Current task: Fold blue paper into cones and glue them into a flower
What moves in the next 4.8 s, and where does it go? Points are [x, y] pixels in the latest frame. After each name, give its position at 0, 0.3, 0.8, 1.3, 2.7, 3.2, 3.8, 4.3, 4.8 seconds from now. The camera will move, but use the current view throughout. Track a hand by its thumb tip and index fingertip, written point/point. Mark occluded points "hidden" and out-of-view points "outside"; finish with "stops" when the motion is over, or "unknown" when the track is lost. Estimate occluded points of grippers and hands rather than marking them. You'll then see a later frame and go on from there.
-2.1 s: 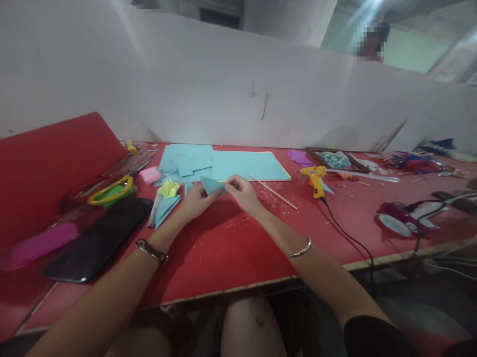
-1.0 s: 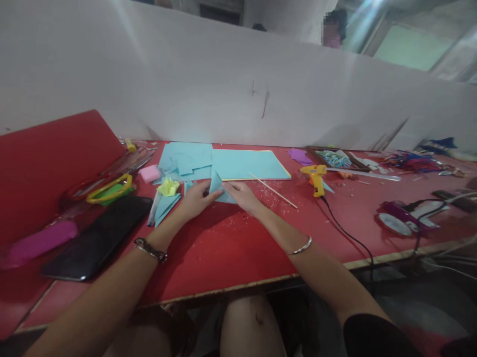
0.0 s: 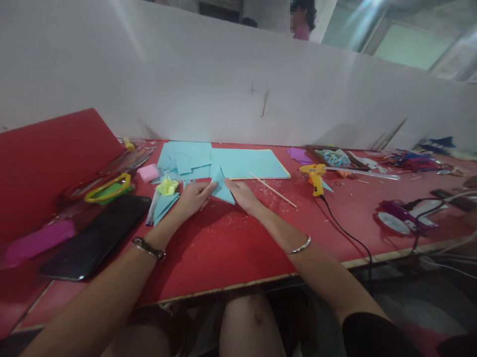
left hand: [217, 184]/[206, 201] [214, 180]/[210, 199] [209, 177]/[208, 190] [211, 180]/[210, 193] [220, 188]/[217, 197] [217, 189]/[216, 192] [219, 188]/[215, 196] [217, 188]/[214, 194] [218, 189]/[218, 193]
right hand: [223, 179]/[221, 193] [224, 180]/[215, 201] [215, 189]/[216, 198] [212, 197]/[218, 204] [216, 190]/[219, 202] [222, 182]/[225, 187] [221, 182]/[223, 191] [229, 182]/[224, 180] [223, 185]/[223, 188]

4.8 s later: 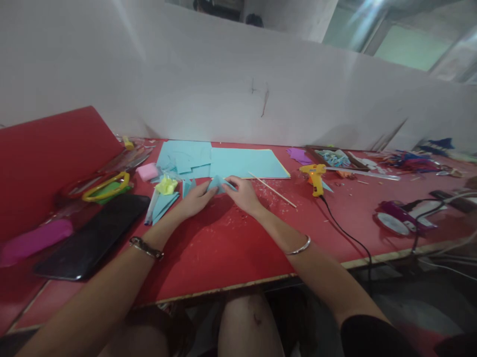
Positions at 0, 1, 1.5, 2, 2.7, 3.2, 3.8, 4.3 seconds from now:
folded light blue paper triangle: [218, 184] [216, 189] [221, 193] [223, 203] [218, 197] [208, 195] stops
left hand: [218, 188]/[217, 193] [219, 187]/[213, 201] [223, 193]/[216, 205] [222, 198]/[212, 210] [216, 191]/[204, 204] [212, 185]/[204, 194] unknown
right hand: [223, 184]/[222, 188] [218, 188]/[222, 194] [221, 186]/[219, 186] [218, 193]/[222, 194] [222, 186]/[227, 190] [218, 193]/[224, 198] [218, 194]/[222, 199] [217, 194]/[215, 190]

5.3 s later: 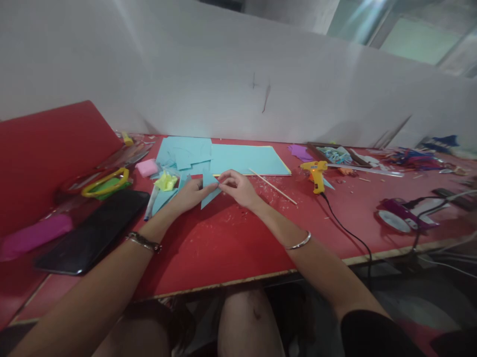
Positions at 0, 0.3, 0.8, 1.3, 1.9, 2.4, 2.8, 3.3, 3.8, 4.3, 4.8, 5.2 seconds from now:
folded light blue paper triangle: [209, 189] [210, 186] [211, 185] [208, 185] [211, 188] [212, 185] [211, 184] [213, 179] [215, 180] [212, 182] stops
left hand: [219, 185]/[213, 194] [218, 184]/[214, 190] [213, 181]/[199, 190] [207, 176]/[199, 188] [210, 179]/[200, 190] [207, 174]/[201, 191] [209, 176]/[205, 190] [209, 181]/[214, 193] [212, 183]/[214, 197] [219, 188]/[213, 197] [218, 187]/[209, 198] [217, 186]/[206, 199]
right hand: [218, 185]/[220, 181] [217, 185]/[218, 184] [220, 183]/[223, 190] [220, 185]/[221, 191] [223, 185]/[227, 190] [225, 187]/[218, 181] [219, 186]/[214, 183] [221, 180]/[225, 184] [223, 179]/[228, 182] [220, 184]/[223, 186] [218, 187]/[220, 183] [219, 186]/[222, 192]

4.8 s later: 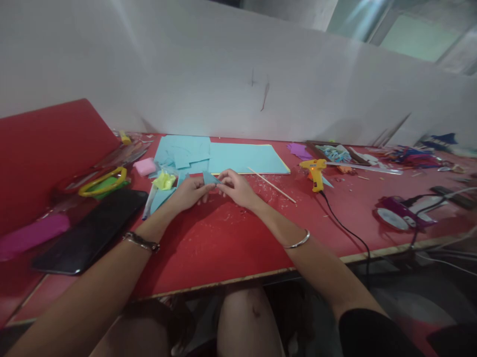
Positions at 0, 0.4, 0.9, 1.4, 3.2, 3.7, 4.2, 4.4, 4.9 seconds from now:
folded light blue paper triangle: [210, 179] [209, 179] [206, 188] [209, 182] [216, 178] [215, 184] [215, 184] [215, 184] [216, 179]
left hand: [217, 186]/[207, 196] [215, 184]/[205, 198] [214, 181]/[208, 192] [218, 188]/[207, 198] [215, 186]/[208, 200] [121, 204]/[121, 193] unknown
right hand: [216, 185]/[219, 182] [217, 185]/[220, 191] [213, 190]/[219, 196] [217, 185]/[220, 193] [225, 180]/[230, 190] [225, 184]/[232, 194] [226, 186]/[232, 195] [226, 186]/[232, 195] [232, 172]/[234, 184]

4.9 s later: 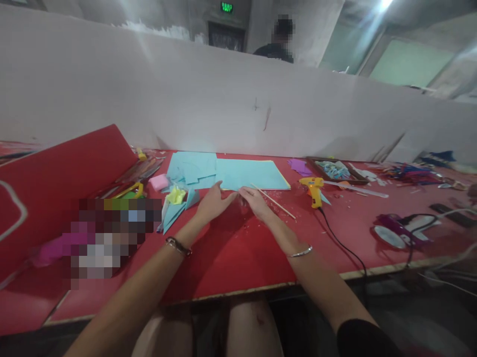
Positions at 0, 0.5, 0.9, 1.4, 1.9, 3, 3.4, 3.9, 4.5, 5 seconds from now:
folded light blue paper triangle: [223, 194] [224, 189] [222, 190] [223, 190] [222, 184] [227, 187] stops
thin wooden stick: [274, 201] [274, 201] [276, 202] [271, 201] [254, 194] [253, 198] [254, 200] [254, 201] [253, 198] [253, 196]
left hand: [236, 194]/[226, 186] [229, 190]/[227, 201] [228, 189]/[227, 199] [226, 189]/[225, 198] [224, 185]/[226, 193] [227, 187]/[226, 198] [228, 190]/[226, 199] [230, 193]/[231, 199] [225, 191]/[225, 199] [227, 189]/[225, 202]
right hand: [238, 189]/[239, 199] [237, 195]/[237, 199] [257, 196]/[259, 190] [260, 195]/[254, 194] [239, 194]/[233, 192] [232, 194]/[233, 202] [233, 195]/[234, 202] [232, 196]/[231, 202] [231, 194]/[234, 200] [233, 193]/[232, 197]

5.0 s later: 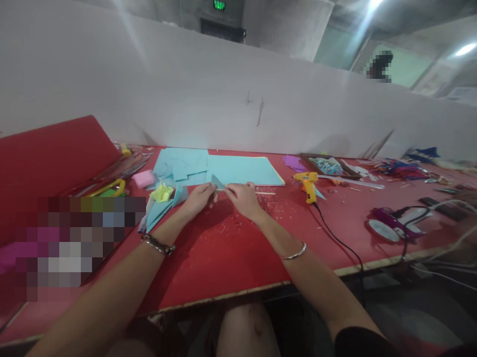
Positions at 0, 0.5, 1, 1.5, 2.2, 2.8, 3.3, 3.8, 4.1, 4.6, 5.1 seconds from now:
left hand: [217, 186]/[215, 199] [216, 186]/[213, 192] [216, 185]/[214, 193] [220, 192]/[216, 174] [218, 192]/[220, 187] [220, 191]/[218, 193] [221, 192]/[217, 179] unknown

